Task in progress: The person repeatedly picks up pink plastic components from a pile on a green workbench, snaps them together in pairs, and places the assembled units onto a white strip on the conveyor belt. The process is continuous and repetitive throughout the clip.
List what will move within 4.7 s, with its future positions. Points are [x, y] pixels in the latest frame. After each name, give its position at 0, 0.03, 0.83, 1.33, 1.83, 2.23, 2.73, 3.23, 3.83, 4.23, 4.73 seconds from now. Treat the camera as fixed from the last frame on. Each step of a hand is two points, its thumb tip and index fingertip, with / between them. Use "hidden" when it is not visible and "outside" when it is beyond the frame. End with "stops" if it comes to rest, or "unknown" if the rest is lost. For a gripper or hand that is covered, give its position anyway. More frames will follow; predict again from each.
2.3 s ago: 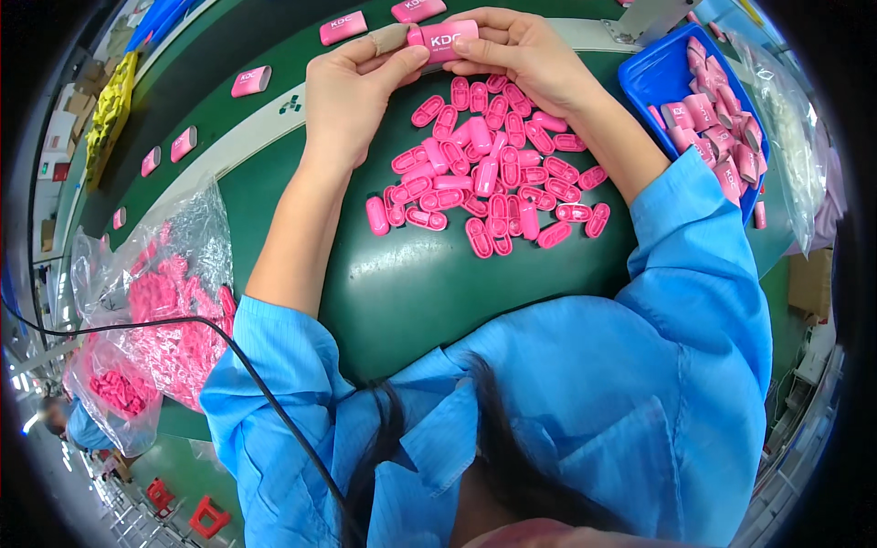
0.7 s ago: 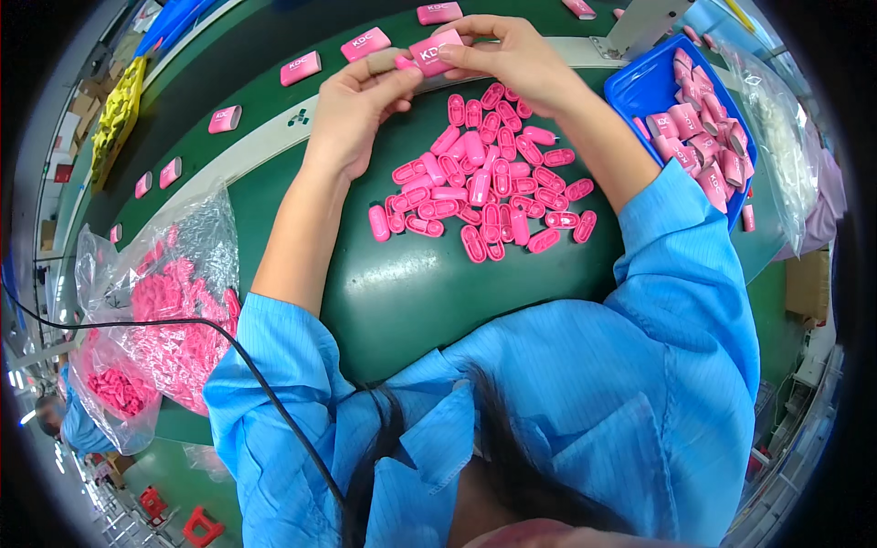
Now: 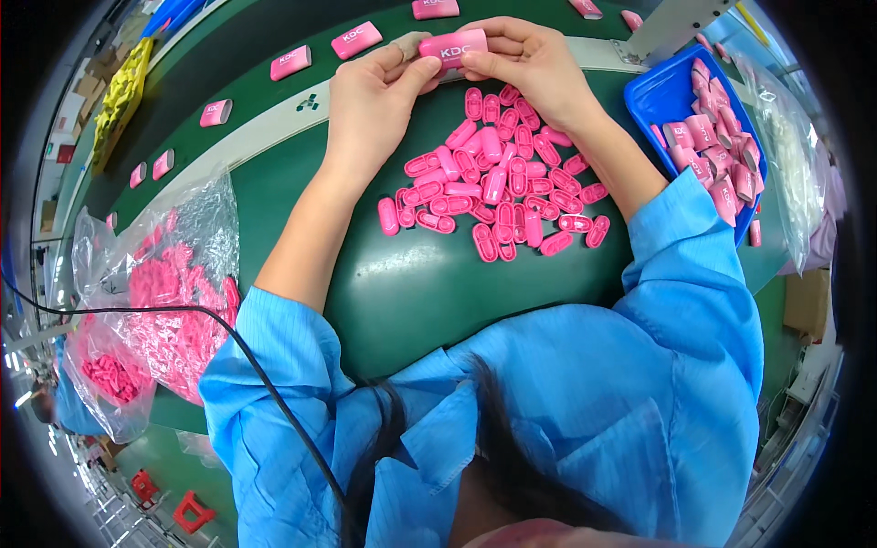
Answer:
pink KDC housing: [456, 48] [453, 49] outside [449, 8] stops
pink KDC housing: hidden hidden hidden [504, 6] [468, 51] [462, 53] [459, 46] [471, 5] stops
pink oval end cap: hidden hidden hidden [432, 66] [424, 47] [431, 51] [427, 48] hidden hidden hidden hidden
pink oval end cap: hidden hidden hidden hidden hidden hidden hidden [475, 108] [426, 52] stops
left hand: [432, 56]/[429, 40] [432, 55]/[430, 39] [466, 99]/[450, 85] [444, 79]/[438, 50] [428, 54]/[426, 37] [436, 58]/[426, 38] [449, 81]/[423, 34] [476, 112]/[459, 93] [433, 63]/[423, 37] [435, 64]/[425, 41] [444, 85]/[415, 42]
right hand: [467, 55]/[459, 34] [467, 54]/[460, 33] outside [500, 6]/[508, 4] [474, 52]/[466, 39] [471, 56]/[466, 37] [468, 54]/[462, 37] outside [476, 55]/[468, 43] [472, 53]/[462, 36] [467, 65]/[467, 34]

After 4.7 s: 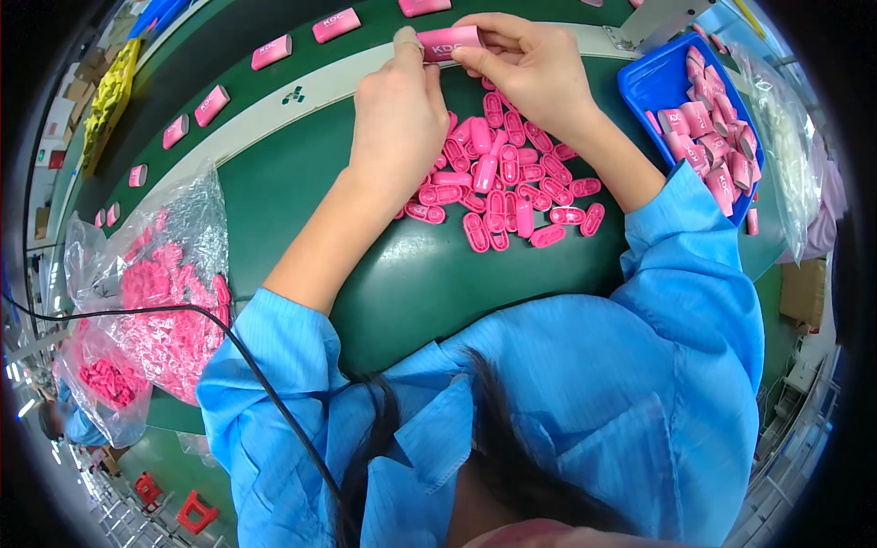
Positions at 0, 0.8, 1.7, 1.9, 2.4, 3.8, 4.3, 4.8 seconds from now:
pink KDC housing: [449, 44] outside stops
pink KDC housing: hidden outside outside outside [453, 21] outside outside outside
pink KDC housing: hidden hidden hidden hidden hidden outside outside [445, 38]
pink oval end cap: hidden hidden [385, 101] [373, 61] [405, 31] hidden hidden hidden
left hand: [440, 74]/[410, 33] [454, 208]/[449, 129] [378, 104]/[371, 95] [373, 71]/[366, 65] [407, 34]/[409, 26] [416, 70]/[408, 55] [416, 54]/[415, 33] [416, 43]/[406, 22]
right hand: [463, 54]/[461, 24] [533, 256]/[505, 149] outside outside [458, 33]/[452, 22] outside outside [456, 37]/[445, 33]

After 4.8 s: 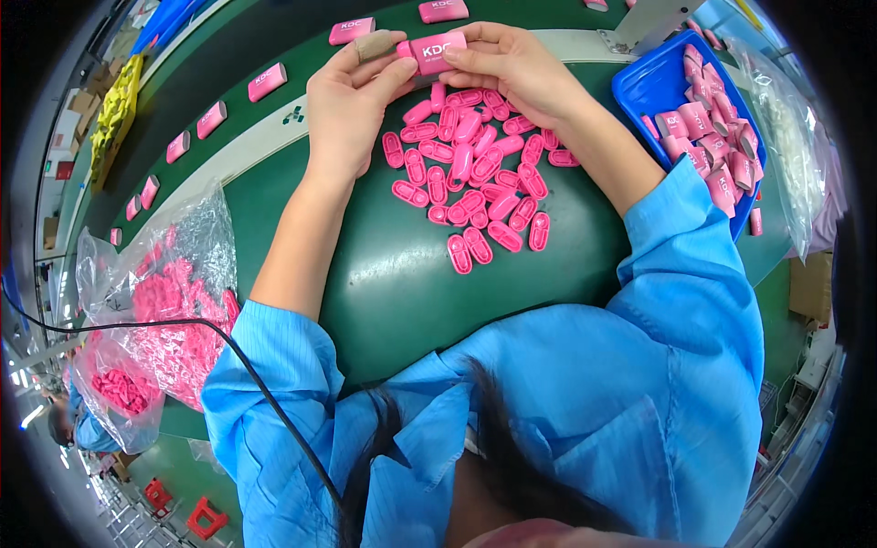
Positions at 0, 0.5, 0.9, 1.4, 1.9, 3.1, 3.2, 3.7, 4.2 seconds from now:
pink KDC housing: [440, 52] [440, 51] [438, 49] [430, 36] [287, 74] stops
pink oval end cap: hidden hidden hidden hidden [431, 87] [412, 73] [402, 57] stops
left hand: [411, 59]/[400, 37] [417, 68]/[412, 42] [423, 63]/[414, 40] [434, 82]/[395, 27] [444, 88]/[431, 73] [408, 73]/[408, 56] [404, 66]/[401, 52] [414, 67]/[400, 49] [410, 66]/[398, 45]
right hand: [451, 50]/[440, 46] [460, 57]/[451, 37] [461, 52]/[451, 35] [452, 40]/[449, 22] outside [434, 67]/[432, 42] [437, 61]/[435, 42] [447, 59]/[439, 47] [444, 59]/[439, 42]

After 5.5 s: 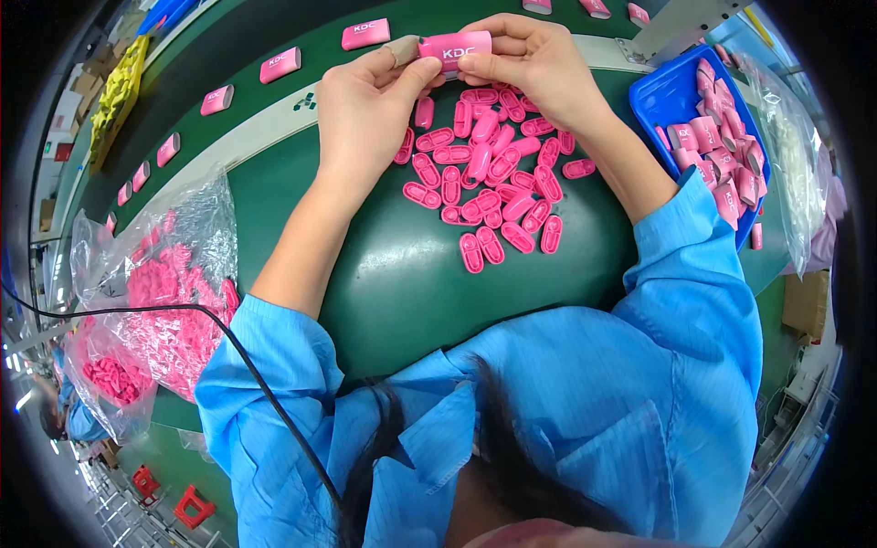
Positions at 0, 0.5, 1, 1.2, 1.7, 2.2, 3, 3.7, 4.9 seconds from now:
pink KDC housing: [458, 52] [454, 55] [426, 39] [417, 18] [403, 22] stops
pink KDC housing: [537, 4] [537, 4] [537, 4] [519, 6] [484, 13] [454, 49] [432, 34] [291, 67] [291, 67]
pink KDC housing: [595, 7] [595, 7] [595, 7] [595, 7] [595, 7] [595, 7] [595, 7] [468, 10] [436, 46]
pink oval end cap: [425, 112] [425, 112] [425, 112] [425, 112] [425, 106] [420, 46] [417, 40] hidden hidden
pink oval end cap: hidden hidden hidden hidden hidden hidden hidden [431, 75] [414, 48]
left hand: [431, 60]/[425, 43] [430, 71]/[438, 52] [403, 73]/[393, 27] [400, 82]/[392, 56] [421, 107]/[429, 88] [421, 52]/[424, 45] [411, 72]/[403, 41] [430, 86]/[424, 71] [433, 76]/[413, 44]
right hand: [466, 56]/[458, 38] [466, 59]/[460, 42] [441, 40]/[437, 32] [433, 7]/[437, 8] [492, 5]/outside [464, 49]/[453, 40] [454, 34]/[451, 21] [472, 8]/outside [448, 47]/[440, 34]

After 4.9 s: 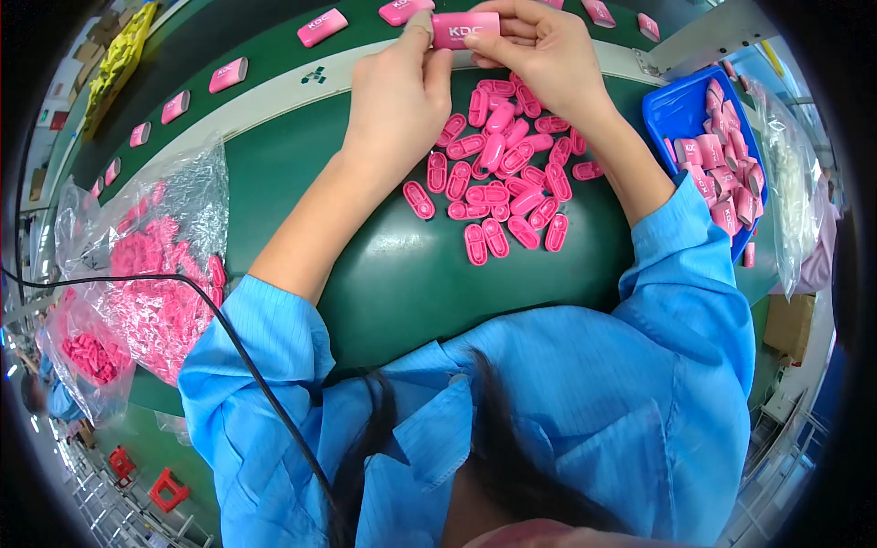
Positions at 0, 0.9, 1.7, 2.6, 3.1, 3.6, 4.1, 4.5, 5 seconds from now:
pink KDC housing: [466, 30] [310, 13] stops
pink KDC housing: [552, 3] [528, 14] [479, 24] [477, 19] [470, 43] [468, 40] [437, 8] [376, 5] [376, 5]
pink KDC housing: hidden hidden hidden hidden [509, 4] [509, 4] [509, 4] [509, 4] [450, 2]
pink oval end cap: hidden [453, 106] [449, 54] [434, 44] [434, 40] [437, 41] hidden hidden hidden
left hand: [451, 61]/[434, 28] [446, 119]/[432, 92] [441, 60]/[436, 41] [432, 45]/[433, 27] [442, 51]/[437, 33] [436, 63]/[434, 28] [496, 230]/[476, 103] [483, 212]/[487, 114] [465, 34]/[445, 40]
right hand: [470, 34]/[463, 21] [522, 2]/outside [478, 25]/[470, 21] [472, 27]/[469, 16] [474, 45]/[468, 32] [474, 45]/[469, 26] outside [506, 215]/[494, 107] outside

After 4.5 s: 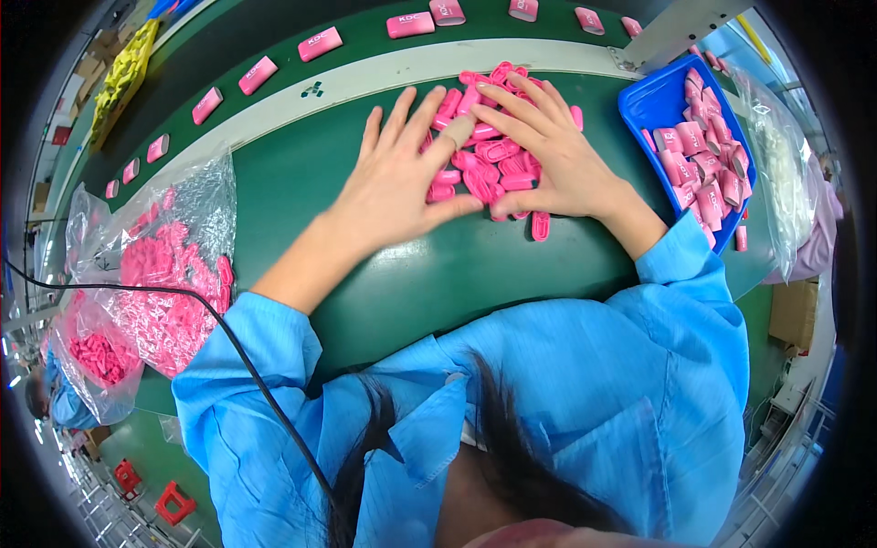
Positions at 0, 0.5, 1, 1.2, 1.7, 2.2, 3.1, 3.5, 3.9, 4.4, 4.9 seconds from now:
pink KDC housing: [447, 10] [436, 15] [461, 14] [437, 22] [429, 39] [426, 40] [381, 14] stops
pink KDC housing: [523, 7] [523, 7] [523, 7] [523, 7] [523, 7] [523, 7] [444, 14] [426, 36] [432, 40] [424, 36] [413, 20]
pink oval end cap: hidden hidden [431, 40] [397, 52] [396, 36] [404, 43] hidden hidden hidden hidden hidden
pink oval end cap: hidden hidden hidden hidden hidden hidden [426, 83] [414, 54] [404, 43] [398, 43] hidden
left hand: [473, 209]/[471, 117] [449, 45]/[431, 52] [436, 46]/[426, 27] [395, 49]/[396, 34] [399, 48]/[399, 37] [408, 54]/[397, 34] [417, 91]/[428, 61] [407, 53]/[404, 38] [413, 51]/[403, 33] [407, 59]/[396, 29] [450, 77]/[425, 79]
right hand: [494, 210]/[476, 110] outside [457, 8]/[463, 13] [441, 20]/[434, 17] [438, 43]/[431, 34] [442, 47]/[436, 22] [442, 5]/[448, 7] [441, 45]/[442, 33] [445, 43]/[439, 34] [436, 45]/[434, 28] outside

